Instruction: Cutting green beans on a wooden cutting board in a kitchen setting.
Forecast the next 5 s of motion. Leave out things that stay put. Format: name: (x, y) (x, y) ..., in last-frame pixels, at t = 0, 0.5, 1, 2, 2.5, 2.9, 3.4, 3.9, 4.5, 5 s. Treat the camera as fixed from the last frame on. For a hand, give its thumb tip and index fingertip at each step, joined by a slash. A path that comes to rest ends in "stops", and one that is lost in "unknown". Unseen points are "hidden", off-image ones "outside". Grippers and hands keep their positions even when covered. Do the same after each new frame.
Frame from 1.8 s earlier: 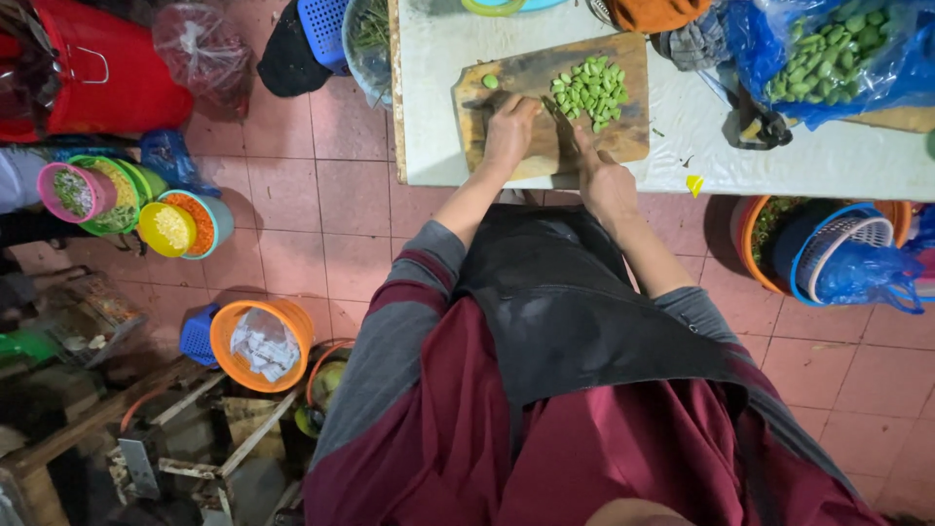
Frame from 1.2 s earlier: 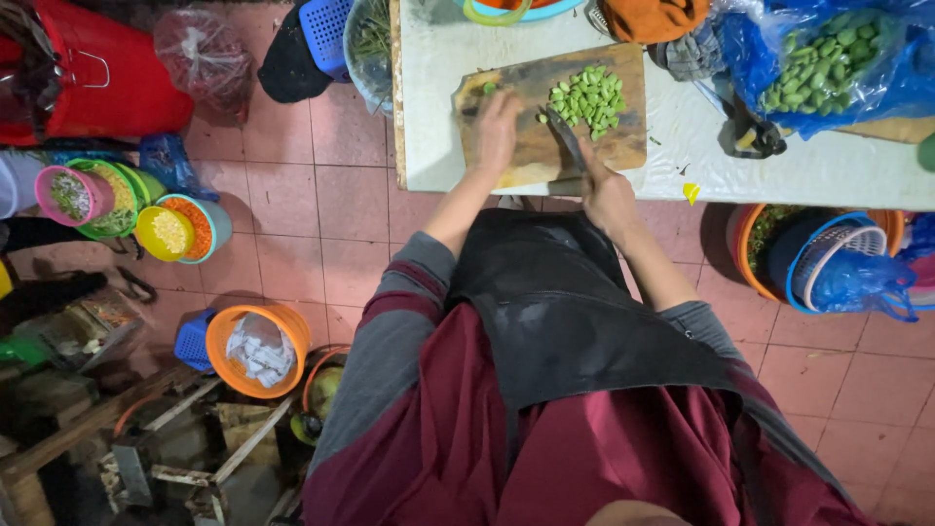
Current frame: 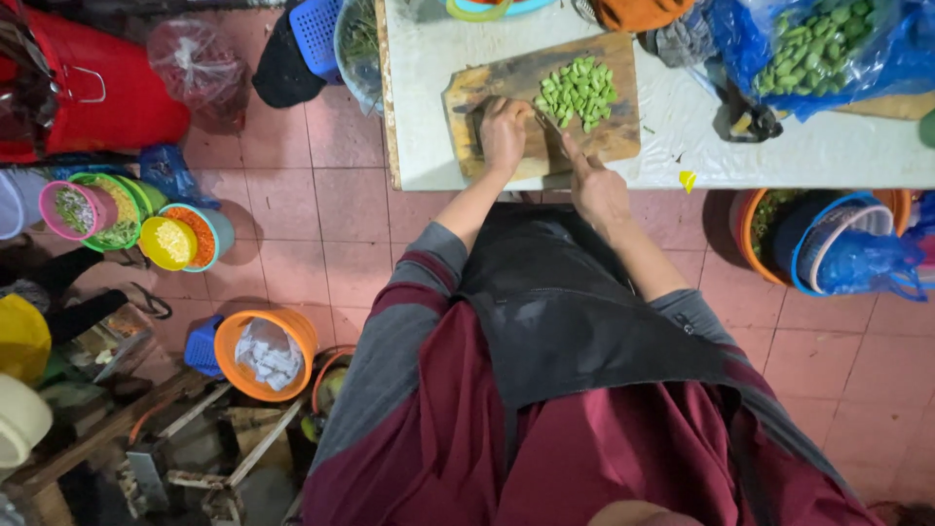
kitchen knife: (557, 131) (579, 136) (838, 47) (807, 33) (808, 29) (796, 34) (808, 29) (769, 76) (545, 137) (552, 134)
blue plastic bag of beans: (815, 50) (815, 50) (791, 33) (741, 45) (746, 52) (747, 48) (802, 36) (860, 65) stops
handful of green beans: hidden hidden hidden hidden hidden hidden hidden (558, 119) (503, 127) hidden
left hand: (525, 111)/(526, 109) (521, 122)/(526, 101) (702, 52)/(677, 46) (714, 86)/(729, 48) (694, 69)/(696, 47) (701, 81)/(721, 59) (712, 64)/(733, 57) (569, 124)/(571, 114) (514, 127)/(510, 118) (538, 113)/(535, 111)
right hand: (579, 174)/(567, 133) (612, 179)/(596, 143) (783, 75)/(833, 60) (770, 71)/(775, 73) (769, 68)/(778, 78) (761, 72)/(771, 78) (770, 73)/(779, 77) (746, 126)/(761, 101) (556, 174)/(556, 133) (566, 189)/(567, 139)

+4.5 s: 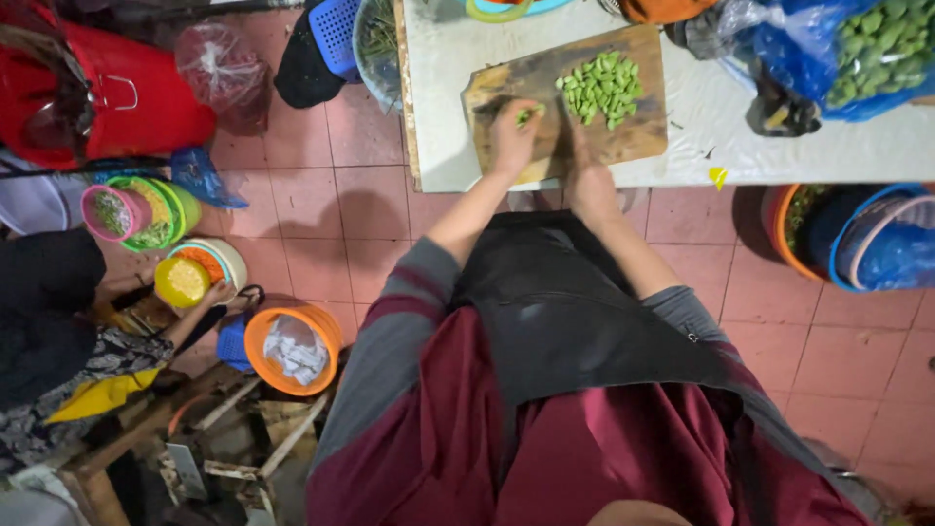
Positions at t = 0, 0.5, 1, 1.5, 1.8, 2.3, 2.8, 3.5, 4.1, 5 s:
kitchen knife: (568, 123) (575, 119) (577, 118) (579, 119) (578, 128) (602, 126) (591, 123) (587, 115) (580, 132) (608, 135)
left hand: (537, 114)/(533, 104) (561, 99)/(558, 96) (550, 99)/(550, 99) (550, 99)/(551, 96) (532, 75)/(533, 71) (531, 52)/(534, 38) (559, 78)/(562, 70) (560, 100)/(559, 96) (546, 105)/(554, 97) (493, 70)/(497, 70)
right hand: (579, 160)/(580, 118) (589, 174)/(591, 124) (592, 170)/(589, 121) (593, 166)/(587, 122) (593, 172)/(595, 128) (609, 174)/(617, 125) (600, 168)/(604, 124) (603, 164)/(595, 118) (594, 169)/(595, 124) (614, 182)/(624, 136)

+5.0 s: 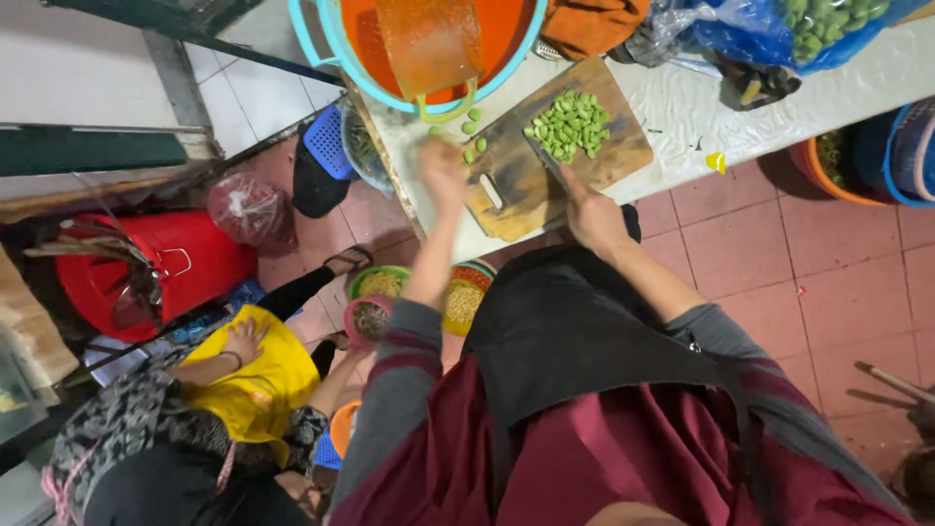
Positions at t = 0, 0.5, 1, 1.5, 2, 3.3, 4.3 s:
left hand: (437, 144)/(440, 143) (522, 161)/(521, 157) (520, 157)/(519, 153) (517, 155)/(518, 153) (506, 147)/(511, 140) (486, 154)/(479, 150) (501, 156)/(506, 150)

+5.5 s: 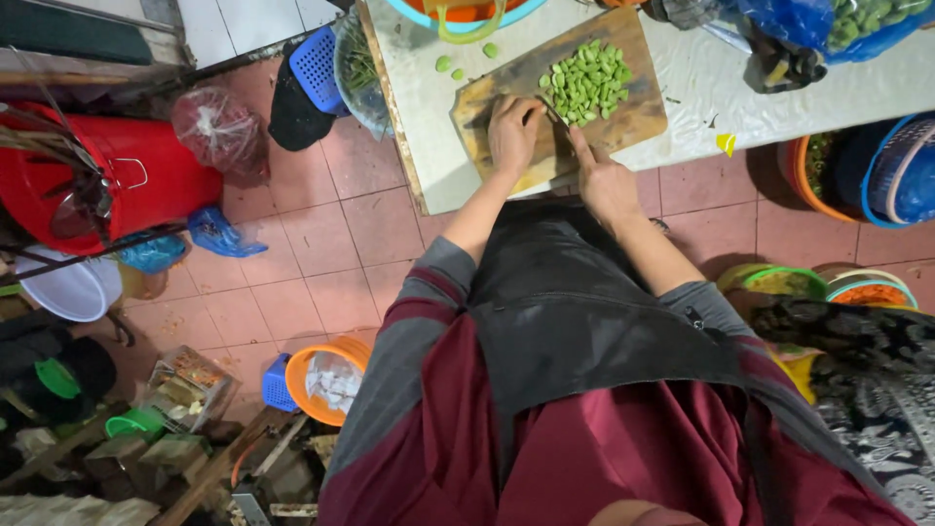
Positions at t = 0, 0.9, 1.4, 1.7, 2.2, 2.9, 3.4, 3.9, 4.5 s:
left hand: (540, 109)/(537, 106) (492, 79)/(505, 39) (531, 118)/(537, 114) (533, 112)/(530, 107) (532, 112)/(529, 108) (466, 80)/(459, 59) (525, 107)/(523, 100) (522, 104)/(520, 101) (522, 103)/(520, 92)

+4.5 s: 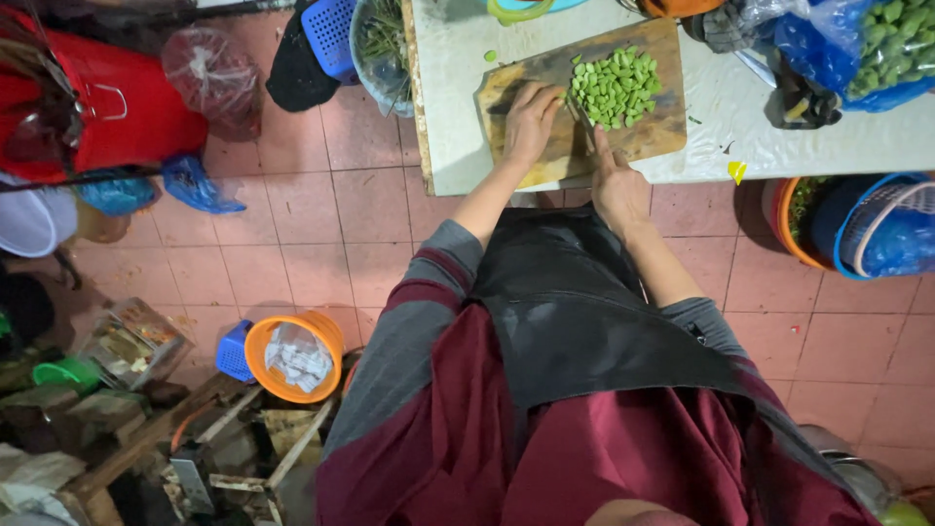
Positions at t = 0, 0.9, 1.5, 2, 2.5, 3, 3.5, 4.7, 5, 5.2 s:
kitchen knife: (587, 126) (568, 117) (561, 125) (585, 122) (575, 116) (575, 125) (591, 128) (578, 119) (596, 121) (598, 115)
left hand: (558, 100)/(558, 89) (544, 97)/(540, 96) (484, 59)/(491, 44) (548, 104)/(559, 98) (547, 98)/(545, 94) (516, 45)/(509, 21) (557, 113)/(555, 110) (557, 104)/(553, 101) (550, 100)/(557, 85) (555, 119)/(572, 87)
right hand: (602, 170)/(602, 124) (586, 162)/(578, 115) (577, 158)/(576, 116) (601, 162)/(601, 120) (592, 157)/(587, 120) (590, 165)/(587, 120) (605, 169)/(606, 125) (600, 165)/(586, 120) (619, 158)/(606, 117) (630, 153)/(610, 117)

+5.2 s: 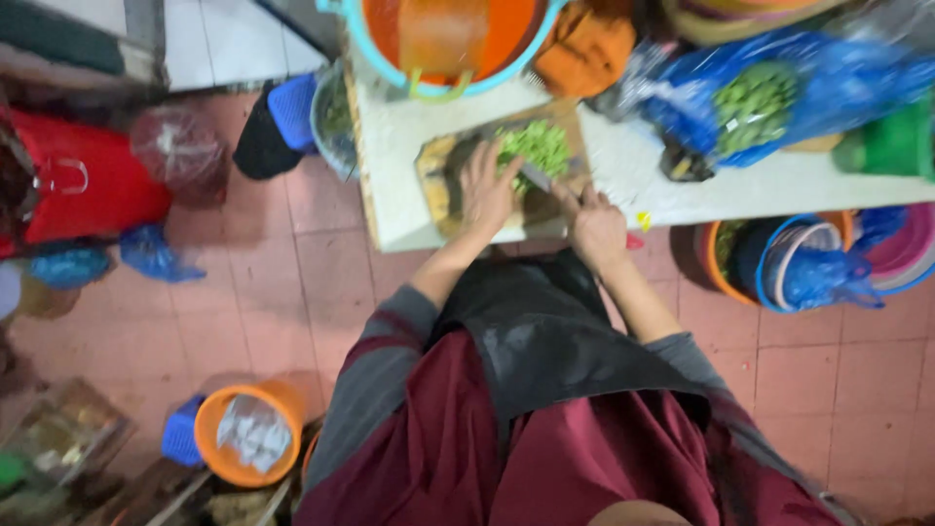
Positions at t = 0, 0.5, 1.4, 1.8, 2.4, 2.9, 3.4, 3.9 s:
kitchen knife: (544, 180) (532, 188) (525, 193) (521, 196) (535, 195) (547, 194) (629, 151) (638, 161)
handful of green beans: hidden hidden hidden hidden (556, 214) (511, 178) (475, 149) (475, 149)
left hand: (507, 183)/(520, 156) (648, 140)/(670, 118) (667, 126)/(668, 104) (665, 118)/(659, 111) (557, 189)/(570, 186) (467, 141)/(463, 128) (454, 151)/(448, 130) (474, 174)/(476, 162)
right hand: (575, 212)/(554, 181) (573, 222)/(574, 219) (570, 229)/(570, 223) (574, 231)/(575, 224) (553, 245)/(550, 232) (566, 225)/(562, 193) (643, 180)/(653, 151) (648, 179)/(647, 153)

